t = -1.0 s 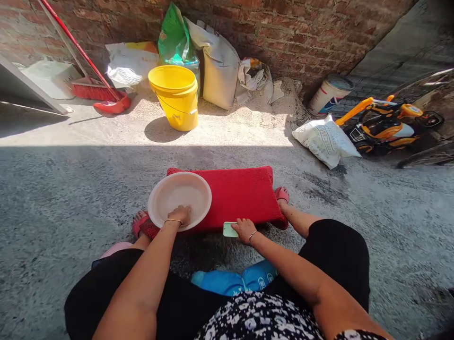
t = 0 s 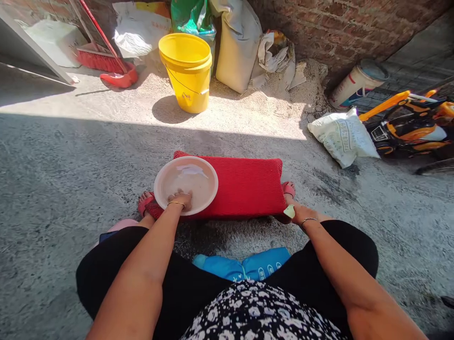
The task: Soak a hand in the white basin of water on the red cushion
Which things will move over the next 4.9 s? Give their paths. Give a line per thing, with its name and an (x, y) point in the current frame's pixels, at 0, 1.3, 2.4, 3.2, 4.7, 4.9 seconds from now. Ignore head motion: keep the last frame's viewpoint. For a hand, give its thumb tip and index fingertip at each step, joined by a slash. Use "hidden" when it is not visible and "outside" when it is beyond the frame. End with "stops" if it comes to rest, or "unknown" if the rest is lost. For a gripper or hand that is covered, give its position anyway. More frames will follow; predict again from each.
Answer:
pale green scrub brush: (290, 212) (276, 210) (267, 199) (271, 205) (282, 180) (275, 173)
left hand: (189, 208)/(190, 191) (191, 206)/(191, 194) (190, 204)/(190, 195) (195, 198)/(193, 186) (198, 203)/(194, 182) (198, 203)/(195, 182)
right hand: (291, 217)/(292, 212) (281, 218)/(278, 209) (270, 209)/(270, 201) (272, 212)/(273, 203) (280, 184)/(285, 181) (271, 178)/(277, 174)

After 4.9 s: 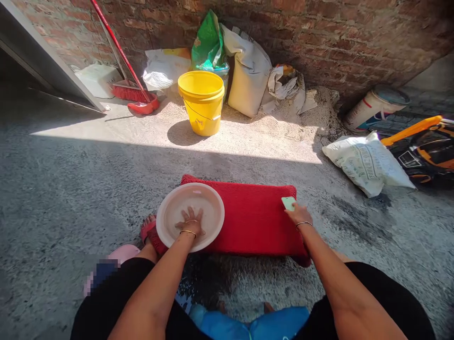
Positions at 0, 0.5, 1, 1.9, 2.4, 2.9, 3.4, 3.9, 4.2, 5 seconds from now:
pale green scrub brush: (289, 204) (232, 188) (296, 203) (300, 206) (236, 201) (278, 208) (272, 211) (243, 217) (256, 218) (235, 226)
right hand: (284, 209)/(291, 205) (235, 195)/(236, 187) (292, 208)/(298, 203) (299, 212)/(304, 207) (240, 209)/(239, 200) (279, 217)/(282, 208) (275, 222)/(275, 212) (245, 227)/(246, 216) (260, 229)/(259, 218) (238, 236)/(237, 225)

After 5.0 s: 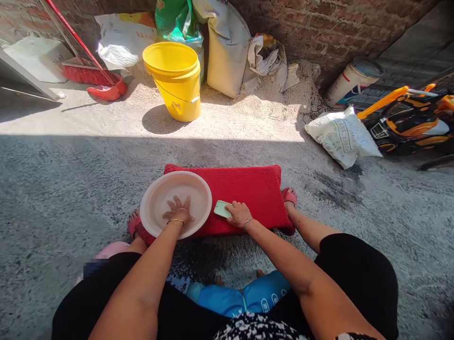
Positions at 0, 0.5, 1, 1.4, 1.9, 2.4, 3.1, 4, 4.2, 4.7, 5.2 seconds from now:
pale green scrub brush: (223, 210) (282, 204) (227, 230) (292, 220) (257, 220) (238, 224) (204, 171) (216, 188) (219, 191) (289, 196) (230, 201)
right hand: (227, 218)/(226, 208) (283, 212)/(286, 204) (234, 240)/(229, 226) (296, 229)/(294, 218) (264, 230)/(260, 218) (245, 232)/(240, 220) (207, 178)/(208, 171) unknown

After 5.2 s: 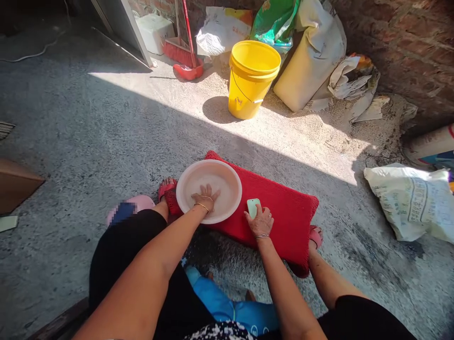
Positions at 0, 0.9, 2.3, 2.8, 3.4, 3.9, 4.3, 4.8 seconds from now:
pale green scrub brush: (254, 209) (241, 209) (300, 249) (227, 232) (238, 229) (293, 249) (242, 223) (301, 249)
right hand: (246, 212)/(256, 205) (237, 214)/(240, 204) (290, 249)/(298, 244) (224, 242)/(224, 229) (237, 239)/(238, 227) (286, 254)/(291, 244) (240, 233)/(242, 222) (293, 252)/(299, 244)

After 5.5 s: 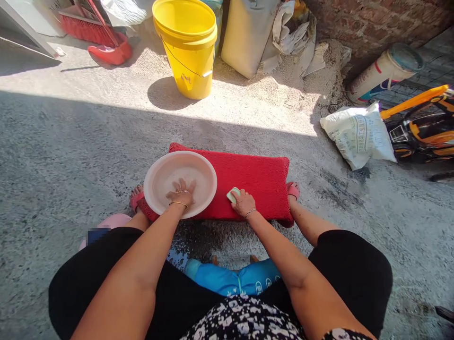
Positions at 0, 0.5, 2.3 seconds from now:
pale green scrub brush: (233, 195) (268, 196) (275, 195)
right hand: (233, 204)/(233, 194) (263, 201)/(268, 193) (270, 199)/(275, 192)

